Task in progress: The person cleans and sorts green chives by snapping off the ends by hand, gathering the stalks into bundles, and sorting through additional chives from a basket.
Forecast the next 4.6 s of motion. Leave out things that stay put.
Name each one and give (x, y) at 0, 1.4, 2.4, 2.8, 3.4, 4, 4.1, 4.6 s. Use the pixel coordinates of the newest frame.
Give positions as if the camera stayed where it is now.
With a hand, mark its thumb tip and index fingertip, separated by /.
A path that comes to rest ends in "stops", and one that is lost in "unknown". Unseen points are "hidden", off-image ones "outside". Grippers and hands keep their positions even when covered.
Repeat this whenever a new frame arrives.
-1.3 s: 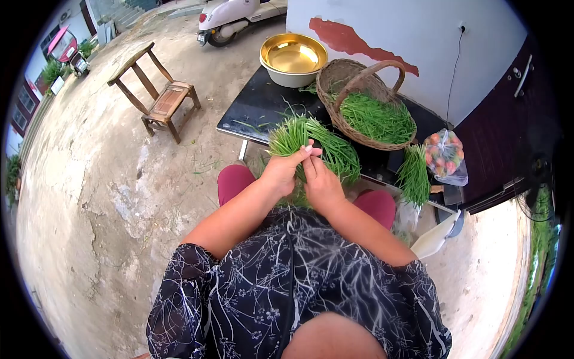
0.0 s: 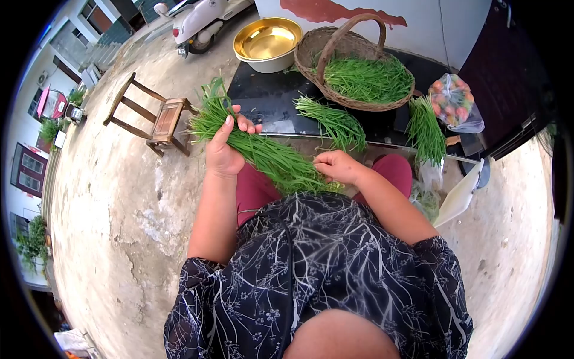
large bunch of green chives: (251, 146) (238, 156) (284, 161) (281, 161) (282, 163) (257, 154) (268, 157) (270, 158)
left hand: (229, 118)/(239, 107) (243, 136)/(244, 136) (296, 147)/(295, 148) (296, 152)/(296, 150) (292, 148)/(297, 147) (272, 140)/(264, 137) (290, 147)/(278, 144) (290, 151)/(275, 146)
right hand: (313, 167)/(316, 172) (377, 89)/(371, 88) (321, 123)/(324, 132) (362, 89)/(350, 88) (307, 123)/(303, 120) (319, 121)/(314, 123) (309, 128)/(304, 130) (303, 139)/(303, 141)

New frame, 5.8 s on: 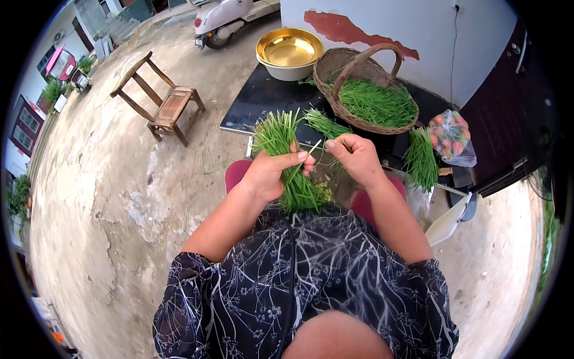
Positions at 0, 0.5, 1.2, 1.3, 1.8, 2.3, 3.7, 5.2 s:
large bunch of green chives: (285, 160) (287, 162) (292, 168) (292, 166) (285, 165) (268, 157) (262, 162) (284, 162)
small bunch of trimmed chives: hidden (361, 123) (356, 150) (355, 154) (350, 174) (370, 147) (380, 146) (357, 150)
left hand: (304, 154)/(300, 148) (302, 159)/(296, 154) (307, 173)/(306, 167) (308, 172)/(307, 167) (303, 165)/(305, 160) (281, 147)/(283, 145) (267, 141)/(266, 141) (299, 158)/(299, 148)
right hand: (329, 144)/(331, 154) (381, 106)/(366, 109) (326, 129)/(314, 132) (335, 121)/(322, 126) (347, 120)/(340, 123) (389, 98)/(375, 101) (408, 104)/(402, 104) (384, 105)/(367, 107)

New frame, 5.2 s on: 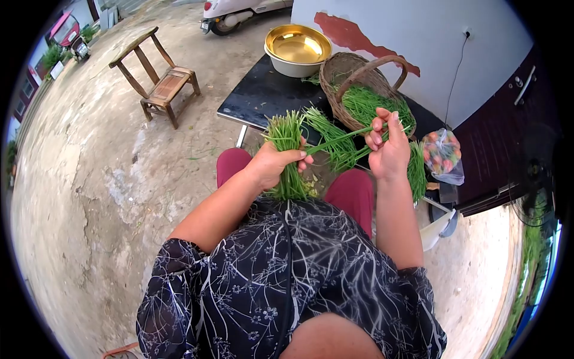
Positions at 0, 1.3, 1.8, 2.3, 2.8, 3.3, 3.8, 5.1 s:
large bunch of green chives: (288, 154) (268, 152) (289, 152) (286, 151) (292, 153) (291, 153) (292, 156) (296, 159)
small bunch of trimmed chives: (363, 153) (350, 168) (335, 175) (349, 169) (336, 175) (343, 162) (363, 164) (346, 170)
left hand: (304, 153)/(304, 142) (269, 128)/(272, 131) (310, 152)/(301, 146) (307, 151)/(297, 145) (312, 154)/(303, 148) (309, 152)/(303, 147) (310, 158)/(302, 151) (312, 156)/(315, 152)
right hand: (395, 114)/(379, 112) (354, 127)/(350, 128) (328, 135)/(325, 137) (338, 132)/(337, 132) (319, 148)/(319, 151) (332, 146)/(332, 148) (380, 120)/(370, 119) (344, 131)/(344, 133)

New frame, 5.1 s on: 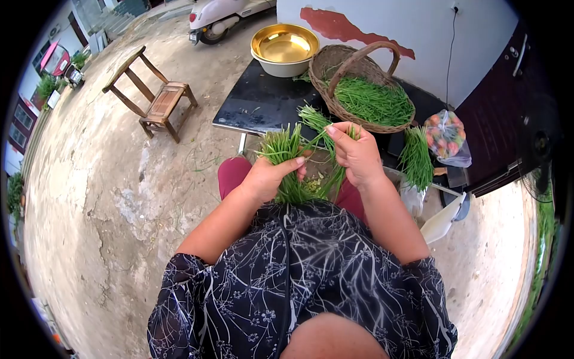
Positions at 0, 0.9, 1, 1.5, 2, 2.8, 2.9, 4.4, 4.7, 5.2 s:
large bunch of green chives: (287, 164) (285, 157) (283, 156) (277, 156) (283, 159) (289, 166) (290, 166) (288, 163) (285, 161) (280, 161)
small bunch of trimmed chives: (339, 171) (332, 177) (333, 177) (349, 163) (330, 176) (333, 158) (333, 159) (346, 163) (349, 161) (340, 173)
left hand: (302, 160)/(306, 155) (307, 152)/(303, 150) (304, 152)/(298, 151) (299, 152)/(291, 149) (305, 156)/(295, 157) (306, 167)/(312, 158) (306, 167)/(312, 158) (307, 159)/(307, 157) (301, 155)/(302, 156) (295, 161)/(304, 140)
right hand: (332, 130)/(332, 132) (324, 137)/(321, 141) (328, 132)/(322, 140) (334, 129)/(336, 133) (317, 140)/(314, 141) (311, 148)/(307, 148) (309, 150)/(306, 150) (350, 117)/(342, 120) (357, 122)/(347, 122) (332, 137)/(325, 146)

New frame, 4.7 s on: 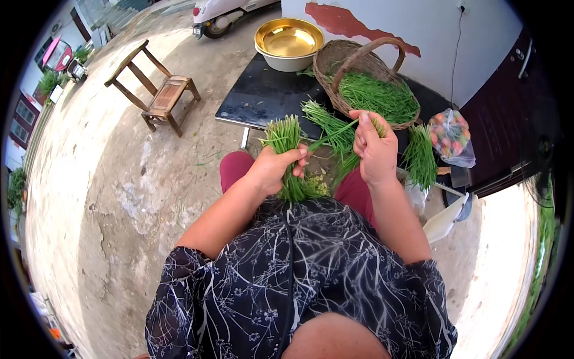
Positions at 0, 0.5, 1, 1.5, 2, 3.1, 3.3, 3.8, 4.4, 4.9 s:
small bunch of trimmed chives: (353, 158) (343, 170) (331, 160) (324, 163) (345, 167) (363, 151) (342, 159) (348, 152) (344, 146) (352, 146)
left hand: (304, 150)/(305, 151) (298, 156)/(308, 135) (306, 169)/(315, 140) (306, 175)/(316, 141) (309, 158)/(312, 150) (305, 154)/(305, 153) (292, 144)/(291, 143) (295, 157)/(311, 142) (303, 154)/(305, 146) (297, 146)/(295, 147)
right hand: (362, 118)/(351, 118) (336, 133)/(329, 142) (306, 151)/(306, 153) (301, 161)/(301, 161) (327, 133)/(331, 136) (363, 123)/(351, 124) (347, 149)/(344, 146) (325, 138)/(322, 136) (322, 137)/(321, 138) (333, 130)/(332, 126)

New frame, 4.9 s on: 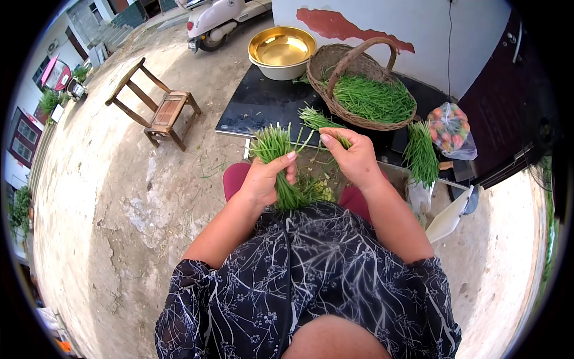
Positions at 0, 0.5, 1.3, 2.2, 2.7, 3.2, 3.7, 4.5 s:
large bunch of green chives: (279, 165) (274, 165) (281, 164) (277, 168) (262, 164) (251, 161) (279, 167) (276, 160)
small bunch of trimmed chives: (346, 151) (346, 163) (334, 165) (345, 151) (341, 135) (318, 139) (325, 155) (368, 138)
left hand: (293, 155)/(291, 156) (277, 145)/(285, 148) (302, 160)/(291, 157) (299, 168)/(289, 163) (277, 158)/(271, 155) (261, 153)/(262, 144) (293, 170)/(305, 151) (289, 153)/(293, 146)
right hand: (326, 137)/(326, 132) (341, 129)/(341, 130) (311, 151)/(312, 152) (350, 106)/(338, 113) (345, 108)/(333, 110) (320, 115)/(313, 125) (298, 150)/(295, 148) (352, 127)/(351, 121)

